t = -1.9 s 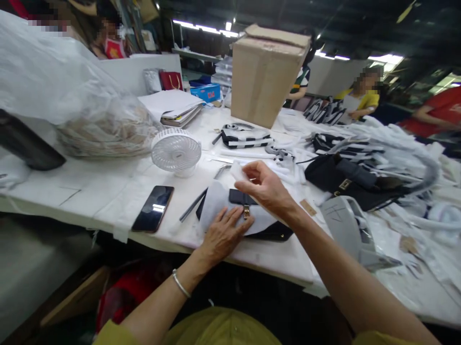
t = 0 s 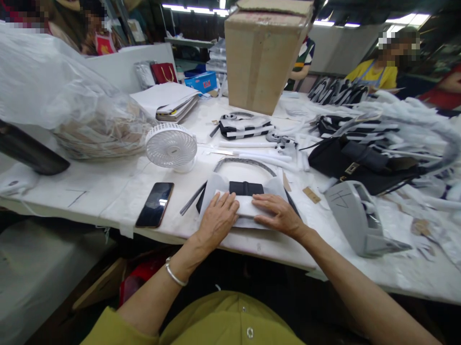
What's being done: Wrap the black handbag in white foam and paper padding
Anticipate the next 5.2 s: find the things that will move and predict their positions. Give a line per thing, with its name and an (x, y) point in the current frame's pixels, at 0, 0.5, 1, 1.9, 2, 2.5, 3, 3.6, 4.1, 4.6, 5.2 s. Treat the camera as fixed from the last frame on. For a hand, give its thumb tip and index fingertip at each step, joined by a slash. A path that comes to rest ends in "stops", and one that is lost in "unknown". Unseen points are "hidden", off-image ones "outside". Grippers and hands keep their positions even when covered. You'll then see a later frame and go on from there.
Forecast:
white rectangular foam pad: (243, 205) (244, 205) (245, 204) (247, 208) (247, 208) (247, 207) (246, 206) (248, 205) (246, 195) (242, 198) (239, 195)
left hand: (236, 212)/(238, 203) (237, 215)/(245, 206) (233, 214)/(245, 203) (232, 215)/(245, 209) (236, 220)/(246, 209) (238, 221)/(246, 210) (241, 218)/(253, 210) (243, 223)/(252, 212) (238, 209)/(255, 195) (236, 206)/(249, 198) (227, 207)/(245, 195)
right hand: (255, 217)/(251, 203) (259, 216)/(249, 209) (254, 216)/(246, 203) (251, 222)/(246, 207) (246, 224)/(246, 207) (260, 222)/(250, 218) (263, 220)/(257, 222) (259, 229)/(249, 217) (256, 205)/(254, 201) (250, 206)/(247, 201) (331, 256)/(323, 246)

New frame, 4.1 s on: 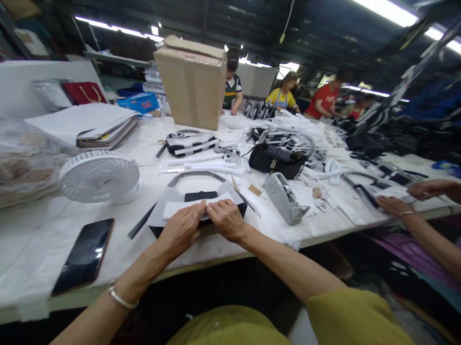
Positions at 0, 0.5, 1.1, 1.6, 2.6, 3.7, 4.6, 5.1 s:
black handbag with tissue under its flap: (198, 211) (197, 210) (197, 210) (196, 203) (179, 183) (159, 177) (160, 179) (174, 180)
white rectangular foam pad: (198, 207) (195, 211) (192, 210) (176, 205) hidden hidden hidden hidden
left hand: (192, 223)/(206, 205) (191, 221)/(202, 209) (182, 225)/(198, 208) (180, 216)/(188, 199) (172, 203)/(163, 199) (163, 201)/(148, 201) (164, 201)/(148, 202) (171, 205)/(157, 207)
right hand: (209, 213)/(207, 211) (204, 216)/(201, 213) (270, 234)/(265, 229) (268, 226)/(267, 229) (229, 221)/(230, 210) (248, 204)/(242, 199) (257, 219)/(262, 210) (268, 211)/(263, 210)

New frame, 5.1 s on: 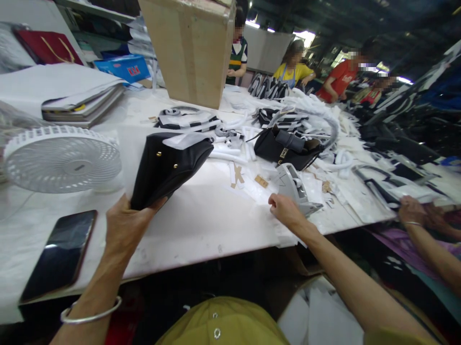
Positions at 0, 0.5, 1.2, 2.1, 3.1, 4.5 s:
black handbag with tissue under its flap: (167, 169) (163, 167) (168, 169) (169, 171) (165, 168) (145, 156)
thin white paper strip: (268, 199) (278, 218) (222, 231) (254, 198) (266, 176) hidden
left hand: (163, 200)/(146, 201) (162, 200)/(144, 201) (161, 200)/(146, 194) (161, 199)/(149, 193) (159, 198)/(147, 194) (142, 190)/(129, 188)
right hand: (275, 207)/(269, 205) (300, 240)/(287, 222) (239, 257)/(231, 243) (278, 191)/(270, 197) (265, 169)/(264, 174) (196, 228)/(199, 223)

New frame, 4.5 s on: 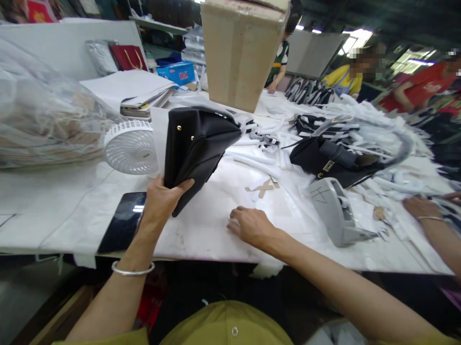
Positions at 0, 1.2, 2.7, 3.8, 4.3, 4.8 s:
black handbag with tissue under its flap: (196, 151) (224, 207) (186, 151) (202, 163) (194, 160) (186, 156)
translucent paper strip: (230, 216) (223, 273) (224, 239) (234, 232) (234, 232) (236, 239)
small brown cardboard strips: (264, 187) (264, 187) (264, 187) (258, 184) (262, 169) (265, 169)
left hand: (191, 182)/(179, 178) (207, 217)/(224, 206) (191, 182)/(176, 181) (198, 189)/(183, 188) unknown
right hand: (230, 226)/(231, 222) (261, 263)/(251, 254) (235, 260)/(227, 252) (260, 191)/(259, 180) (258, 160)/(258, 155) (237, 255)/(235, 221)

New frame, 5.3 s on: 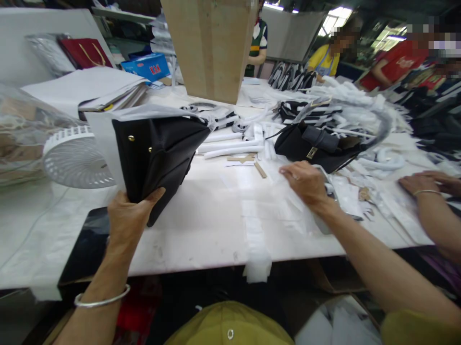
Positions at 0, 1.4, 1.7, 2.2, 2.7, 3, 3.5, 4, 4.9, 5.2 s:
black handbag with tissue under its flap: (160, 158) (170, 155) (170, 151) (170, 152) (203, 201) (198, 221) (204, 217) (204, 217) (200, 222) (200, 222)
white rectangular foam pad: hidden hidden hidden hidden (166, 195) (199, 221) (207, 220) (207, 220) (199, 224) (199, 223)
long translucent paper strip: hidden (192, 279) (186, 279) (197, 235) (196, 261) (196, 261) (216, 183) (219, 181) (227, 179) (224, 196)
left hand: (162, 191)/(144, 188) (163, 191)/(147, 186) (162, 192)/(148, 186) (160, 190)/(145, 189) (165, 216)/(177, 197) (187, 236)/(200, 223) (198, 236)/(207, 220) (202, 237)/(216, 222) (190, 243)/(208, 228) (187, 244)/(209, 229)
right hand: (282, 174)/(279, 176) (195, 279)/(203, 274) (206, 245)/(208, 245) (199, 221)/(193, 200) (255, 174)/(253, 172) (261, 177)/(259, 174) (209, 183)/(215, 171) unknown

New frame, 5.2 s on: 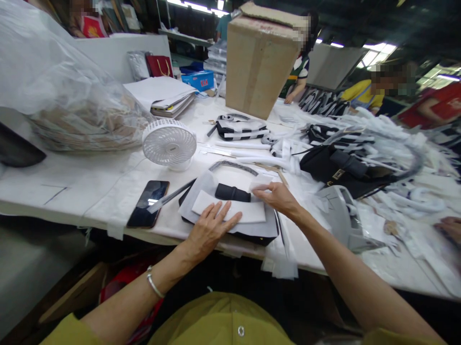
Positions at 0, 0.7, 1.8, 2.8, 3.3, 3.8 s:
black handbag with tissue under its flap: (230, 209) (227, 209) (226, 208) (217, 200) stops
long translucent paper strip: (258, 190) (248, 205) (249, 212) (249, 200) stops
white foam tube: hidden (256, 159) (256, 159) (256, 159) (246, 155) (274, 124)
left hand: (220, 223)/(240, 215) (234, 218)/(235, 218) (240, 241)/(253, 223) (236, 222)/(248, 224) unknown
right hand: (254, 192)/(251, 193) (245, 230)/(241, 215) (246, 243)/(249, 227) (269, 151)/(265, 149) (252, 149)/(248, 147) (278, 144)/(281, 144)

